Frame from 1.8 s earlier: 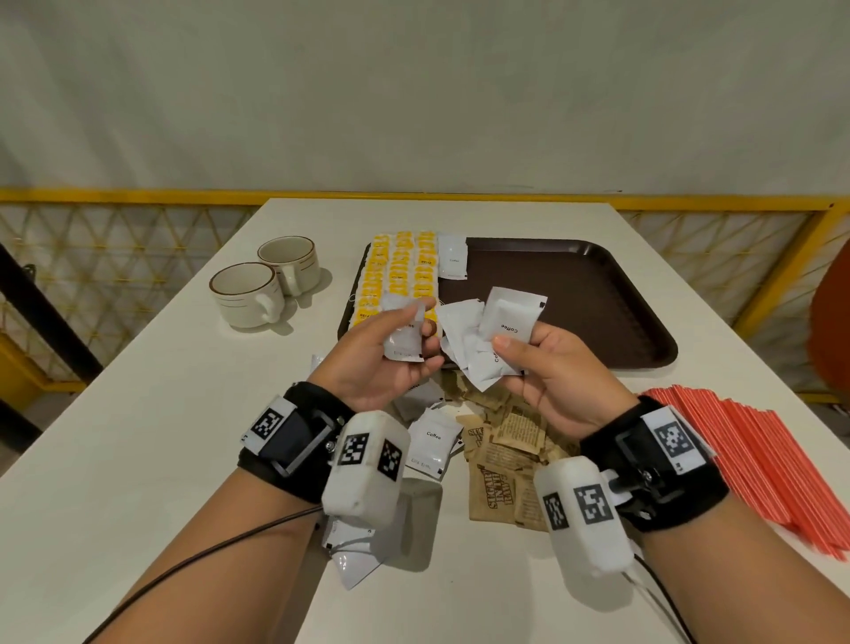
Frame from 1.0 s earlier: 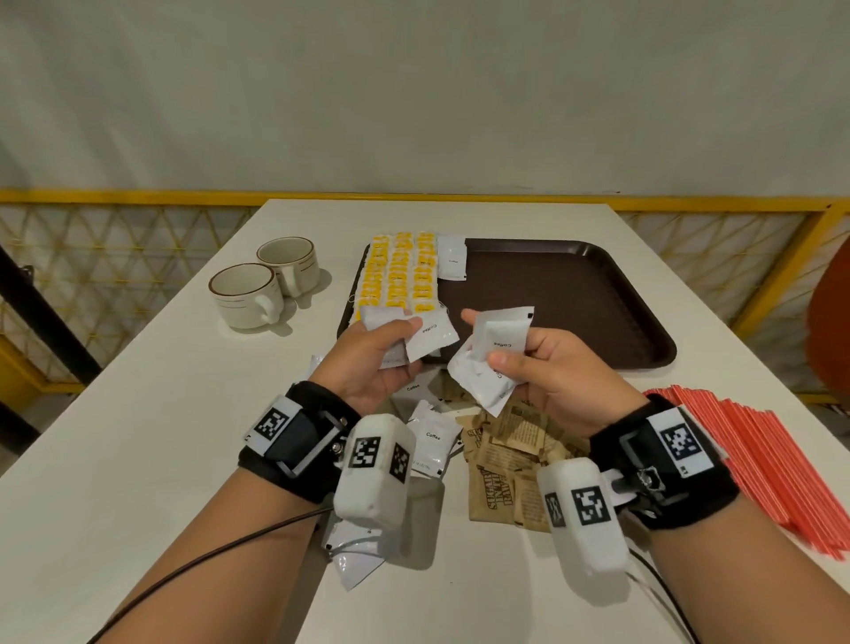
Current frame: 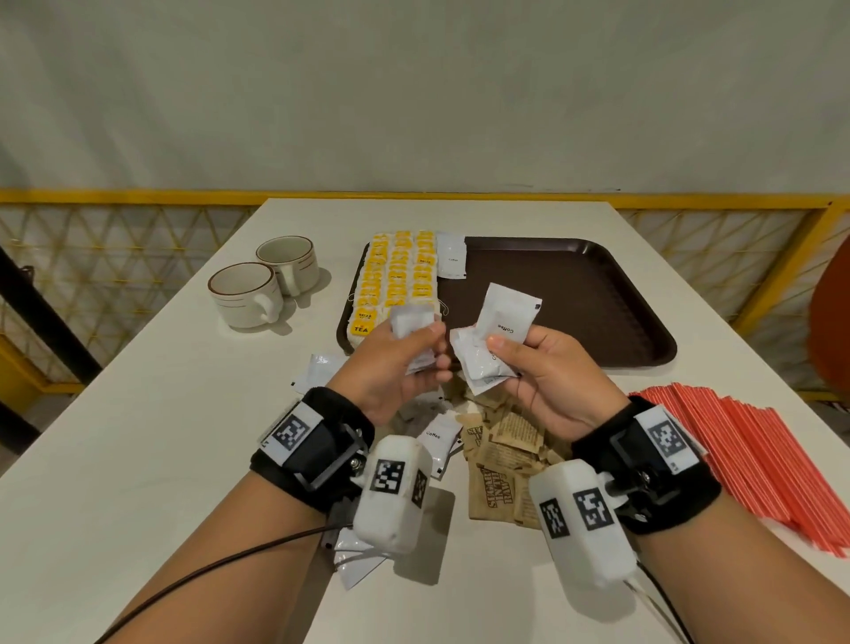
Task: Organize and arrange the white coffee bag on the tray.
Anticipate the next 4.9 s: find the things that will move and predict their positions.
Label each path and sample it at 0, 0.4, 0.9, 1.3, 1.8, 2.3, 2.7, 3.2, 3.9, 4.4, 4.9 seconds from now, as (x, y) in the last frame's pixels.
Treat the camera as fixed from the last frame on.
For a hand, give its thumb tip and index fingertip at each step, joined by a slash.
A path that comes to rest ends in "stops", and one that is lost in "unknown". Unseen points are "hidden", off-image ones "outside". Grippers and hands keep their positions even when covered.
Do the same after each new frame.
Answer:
stack of white coffee sachets: (416, 329) (427, 336) (397, 328) (421, 331) (431, 335) (432, 343) (416, 340) (443, 356) (419, 342) (432, 347) (425, 343)
fan of white coffee sachets: (495, 335) (527, 312) (489, 335) (504, 318) (466, 351) (444, 361) (484, 282) (458, 360) hidden hidden hidden
left hand: (443, 322)/(450, 325) (442, 329)/(445, 309) (421, 312)/(427, 311) (458, 330)/(456, 327) (460, 323)/(476, 330) (446, 315)/(465, 329) (409, 288)/(441, 319) (444, 302)/(474, 325) (392, 281)/(457, 316) (436, 308)/(469, 320) (443, 304)/(460, 309)
right hand: (492, 340)/(474, 328) (519, 317)/(505, 307) (491, 339)/(486, 323) (503, 330)/(506, 313) (456, 371)/(448, 350) (443, 366)/(447, 396) (495, 305)/(487, 308) (441, 321)/(440, 305) (431, 375)/(413, 274) (431, 381)/(402, 317) (426, 379)/(393, 296)

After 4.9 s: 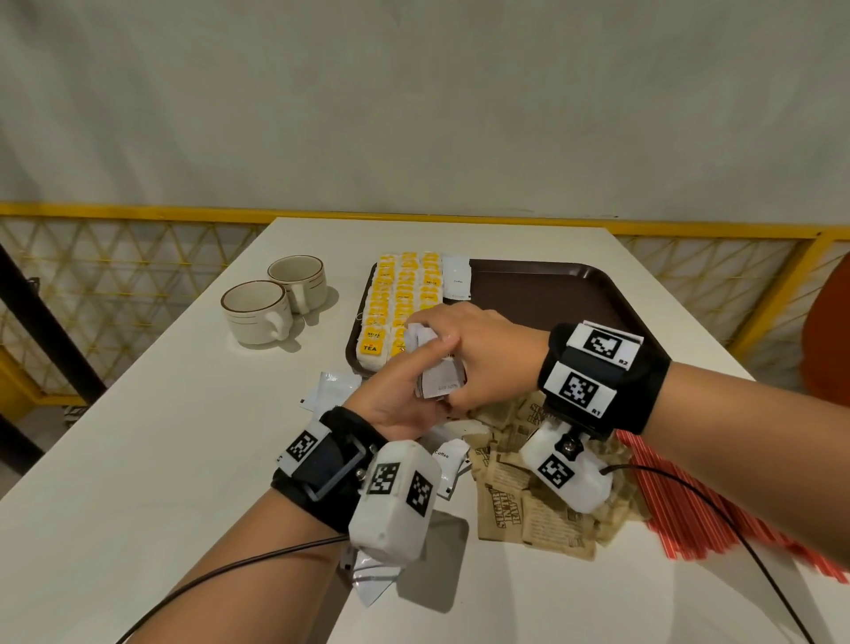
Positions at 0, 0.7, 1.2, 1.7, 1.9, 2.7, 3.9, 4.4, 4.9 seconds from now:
stack of white coffee sachets: (436, 364) (436, 363) (424, 347) (436, 351) (437, 340) (463, 290) (457, 296) (458, 289) (466, 285)
left hand: (455, 326)/(470, 331) (463, 324)/(470, 336) (464, 378)/(454, 349) (478, 388)/(476, 348) (481, 366)/(470, 342) (438, 256)/(436, 255) (428, 263)/(425, 253) (440, 230)/(457, 229) (453, 263)/(460, 260)
right hand: (436, 399)/(404, 317) (427, 403)/(398, 323) (449, 370)/(419, 306) (442, 369)/(440, 357) (448, 346)/(445, 341) (470, 285)/(471, 282) (464, 299)/(467, 274) (441, 247)/(436, 247) (472, 282)/(471, 277)

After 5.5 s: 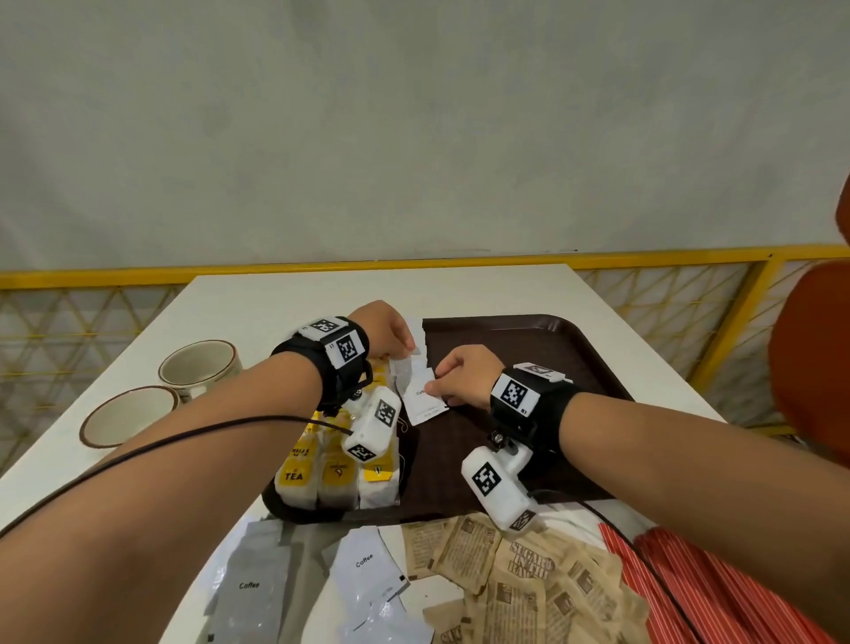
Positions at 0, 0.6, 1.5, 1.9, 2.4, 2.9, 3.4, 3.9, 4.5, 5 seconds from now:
small stack of white coffee sachets: outside outside outside outside outside outside outside outside (113, 589) (86, 537)
bunch of white coffee sachets: (376, 588) (376, 588) (376, 588) (376, 588) (376, 588) (376, 588) (373, 603) (358, 578) (341, 557) (240, 556)
pair of white coffee sachets: (250, 582) (250, 582) (250, 582) (250, 582) (250, 582) (250, 582) (250, 582) (250, 582) (250, 582) (204, 596)
left hand: (407, 352)/(413, 351) (386, 350)/(393, 347) (385, 352)/(390, 348) (363, 330)/(372, 331) (329, 317)/(319, 342) (319, 330)/(333, 331) outside outside (177, 569)/(194, 585) (124, 546)/(160, 504)
right hand: (423, 390)/(438, 377) (415, 409)/(434, 391) (410, 407)/(426, 390) (434, 388)/(434, 363) (430, 369)/(426, 373) (398, 398)/(385, 379) outside/(314, 547) outside/(303, 580) (322, 611)/(293, 543) (225, 620)/(225, 541)

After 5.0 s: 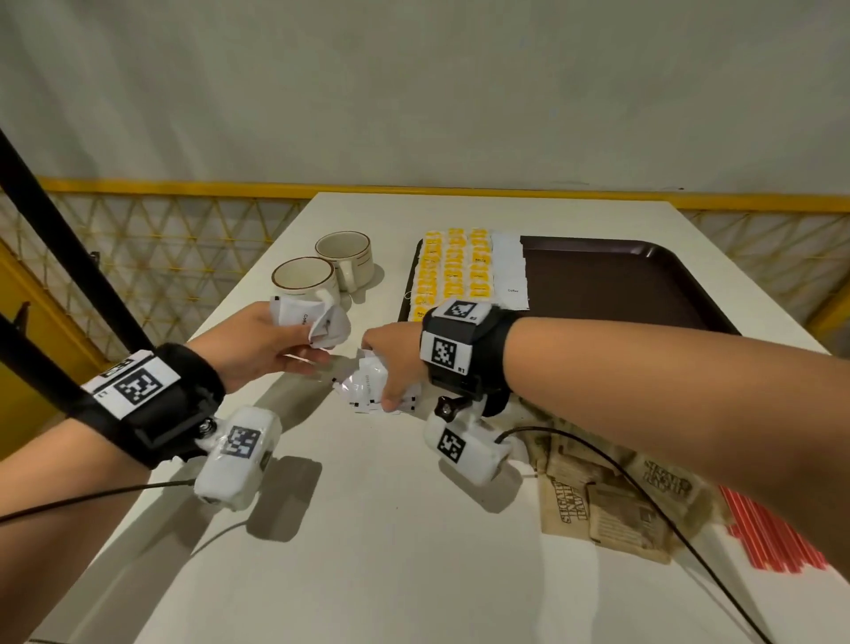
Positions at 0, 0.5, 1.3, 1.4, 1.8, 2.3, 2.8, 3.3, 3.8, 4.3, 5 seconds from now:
small stack of white coffee sachets: (311, 319) (382, 309) (507, 345) (510, 343) (512, 351) (521, 360) (505, 351) (506, 353) (504, 355) (506, 356) (516, 375)
bunch of white coffee sachets: (375, 385) (469, 305) (591, 336) (593, 337) (570, 347) (570, 343) (576, 343) (571, 357) (572, 347) (570, 346) (563, 361)
left hand: (328, 332)/(338, 323) (407, 325)/(418, 318) (510, 356)/(525, 345) (515, 354)/(520, 341) (528, 363)/(536, 354) (541, 388)/(554, 340) (510, 340)/(529, 340) (516, 344)/(539, 342) (512, 343)/(535, 338) (512, 344)/(538, 330) (516, 330)/(554, 331)
right hand: (378, 406)/(371, 364) (465, 329)/(452, 303) (590, 340)/(582, 317) (590, 341)/(585, 317) (568, 355)/(560, 328) (571, 349)/(561, 324) (575, 347)/(567, 321) (573, 358)/(563, 333) (570, 349)/(572, 327) (564, 355)/(567, 338) (562, 367)/(550, 346)

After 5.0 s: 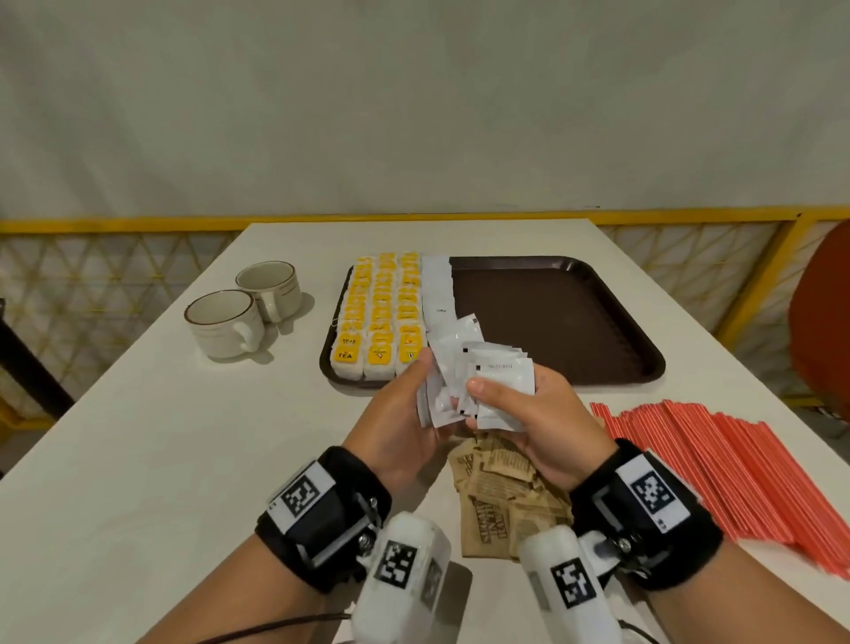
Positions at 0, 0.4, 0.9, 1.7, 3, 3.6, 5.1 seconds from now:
small stack of white coffee sachets: (434, 396) (419, 381) (410, 376) (413, 394) (420, 413) (430, 422) (450, 386)
bunch of white coffee sachets: (483, 377) (487, 363) (492, 378) (500, 369) (495, 383) (497, 391) (512, 379)
left hand: (429, 351)/(469, 348) (408, 334)/(441, 344) (440, 362)/(444, 340) (423, 335)/(457, 362) (423, 347)/(480, 383) (428, 353)/(490, 404) (475, 405)/(481, 349)
right hand: (473, 384)/(464, 364) (472, 360)/(461, 341) (476, 376)/(470, 347) (485, 373)/(471, 346) (484, 385)/(481, 358) (482, 400)/(472, 372) (481, 375)/(482, 355)

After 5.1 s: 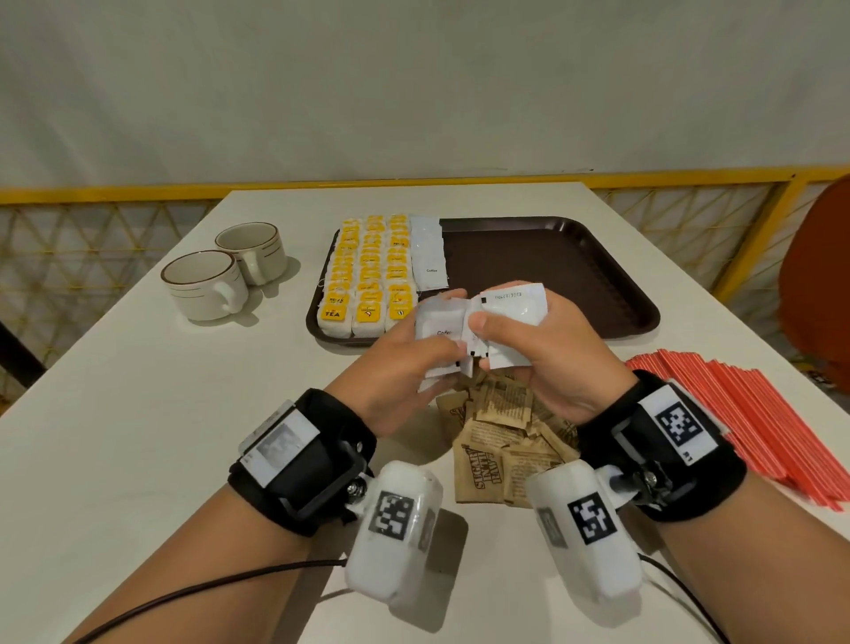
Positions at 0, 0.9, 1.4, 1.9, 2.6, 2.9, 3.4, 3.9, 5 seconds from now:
small stack of white coffee sachets: (441, 335) (402, 338) (407, 341) (402, 347) (403, 339) (398, 338) (400, 337) (425, 351) (442, 360)
bunch of white coffee sachets: (505, 323) (490, 318) (493, 308) (479, 341) (486, 335) (509, 493) (496, 457) (475, 330) (479, 322)
single white coffee sachet: hidden hidden hidden hidden (513, 540) (513, 540) (487, 508) hidden hidden
left hand: (467, 350)/(473, 298) (434, 337)/(443, 319) (407, 282)/(439, 310) (420, 289)/(452, 329) (440, 322)/(442, 321) (431, 317)/(433, 322) (434, 314)/(435, 322) (464, 337)/(477, 328) (478, 372)/(491, 346)
right hand: (473, 320)/(473, 299) (486, 317)/(477, 295) (494, 306)/(490, 283) (480, 342)/(463, 322) (473, 346)/(458, 321) (503, 530)/(450, 466) (488, 484)/(454, 443) (459, 338)/(457, 314) (483, 330)/(479, 311)

